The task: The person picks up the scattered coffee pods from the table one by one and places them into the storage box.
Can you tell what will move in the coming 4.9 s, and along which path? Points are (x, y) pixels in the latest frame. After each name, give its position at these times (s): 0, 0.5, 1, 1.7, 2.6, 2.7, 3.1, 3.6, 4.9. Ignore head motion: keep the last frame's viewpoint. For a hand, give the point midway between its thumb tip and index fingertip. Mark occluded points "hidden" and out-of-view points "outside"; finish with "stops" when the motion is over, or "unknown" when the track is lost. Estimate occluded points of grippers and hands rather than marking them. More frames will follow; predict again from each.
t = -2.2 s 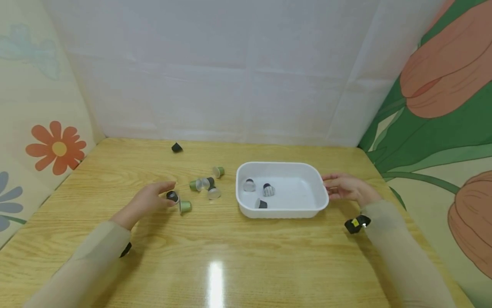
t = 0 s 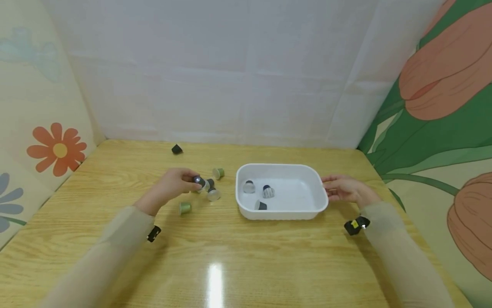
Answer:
black coffee pod: (199, 181) (210, 177) (228, 176) (242, 179) (263, 183) (265, 184) (273, 187) (282, 194) (284, 207)
left hand: (192, 181) (204, 176) (221, 177) (235, 181) (255, 184) (258, 185) (265, 188) (274, 193) (225, 187)

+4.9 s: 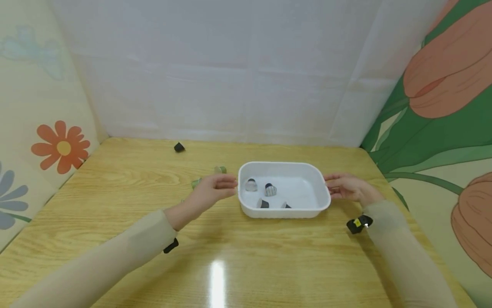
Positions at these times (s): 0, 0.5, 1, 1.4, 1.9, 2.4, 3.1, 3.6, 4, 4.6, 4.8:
green coffee pod: (187, 204) (187, 204) (187, 204) (187, 204) (187, 204) (188, 206) (201, 196) (217, 189) (228, 186) (243, 182) (248, 181)
left hand: (227, 185) (213, 187) (199, 192) (188, 196) (184, 204) (183, 207) (196, 196) (211, 189) (222, 186) (237, 182) (241, 182)

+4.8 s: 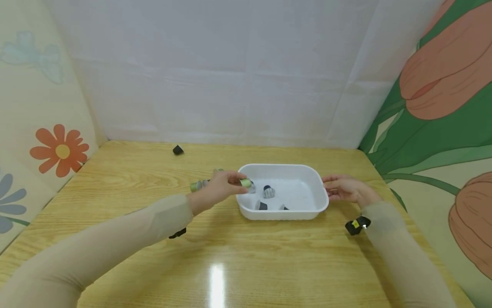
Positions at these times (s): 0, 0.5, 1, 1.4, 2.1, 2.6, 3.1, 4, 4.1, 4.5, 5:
green coffee pod: (246, 183) (263, 181) (278, 176) (287, 177) (296, 180) (287, 197) stops
left hand: (239, 184) (258, 182) (273, 178) (281, 179) (288, 181) (288, 180) (268, 170) (222, 170) (217, 170) (202, 175) (194, 182)

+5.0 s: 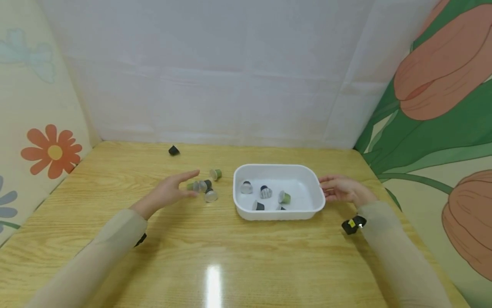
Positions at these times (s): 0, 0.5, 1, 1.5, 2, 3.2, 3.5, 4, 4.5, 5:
green coffee pod: (192, 186) (192, 186) (193, 186) (191, 187) (191, 176) (237, 174) (255, 173) (271, 173) (280, 173) (280, 174)
left hand: (191, 182) (188, 185) (191, 186) (190, 187) (188, 176) (235, 176) (252, 175) (268, 176) (276, 175) (276, 176)

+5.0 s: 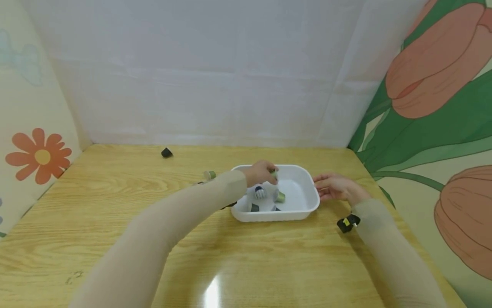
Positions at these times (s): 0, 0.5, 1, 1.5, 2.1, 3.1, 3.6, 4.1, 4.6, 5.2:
green coffee pod: (274, 175) (283, 183) stops
black coffee pod: (200, 188) (200, 188) (200, 188) (200, 188) (200, 188) (200, 186) (198, 184) (193, 179) (203, 178) (213, 179)
left hand: (270, 176) (263, 171) (243, 168) (224, 170) (204, 172) (193, 180) (192, 183) (186, 178) (195, 177) (206, 178)

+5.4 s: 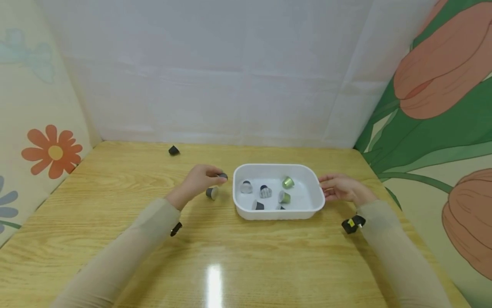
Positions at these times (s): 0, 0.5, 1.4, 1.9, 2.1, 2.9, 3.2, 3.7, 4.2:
black coffee pod: (223, 176) (235, 176) (262, 179) (273, 180) (278, 183) (296, 194) (298, 196) (303, 204) (303, 204)
left hand: (216, 176) (228, 174) (257, 179) (268, 180) (272, 183) (290, 194) (291, 194) (277, 184) (256, 176)

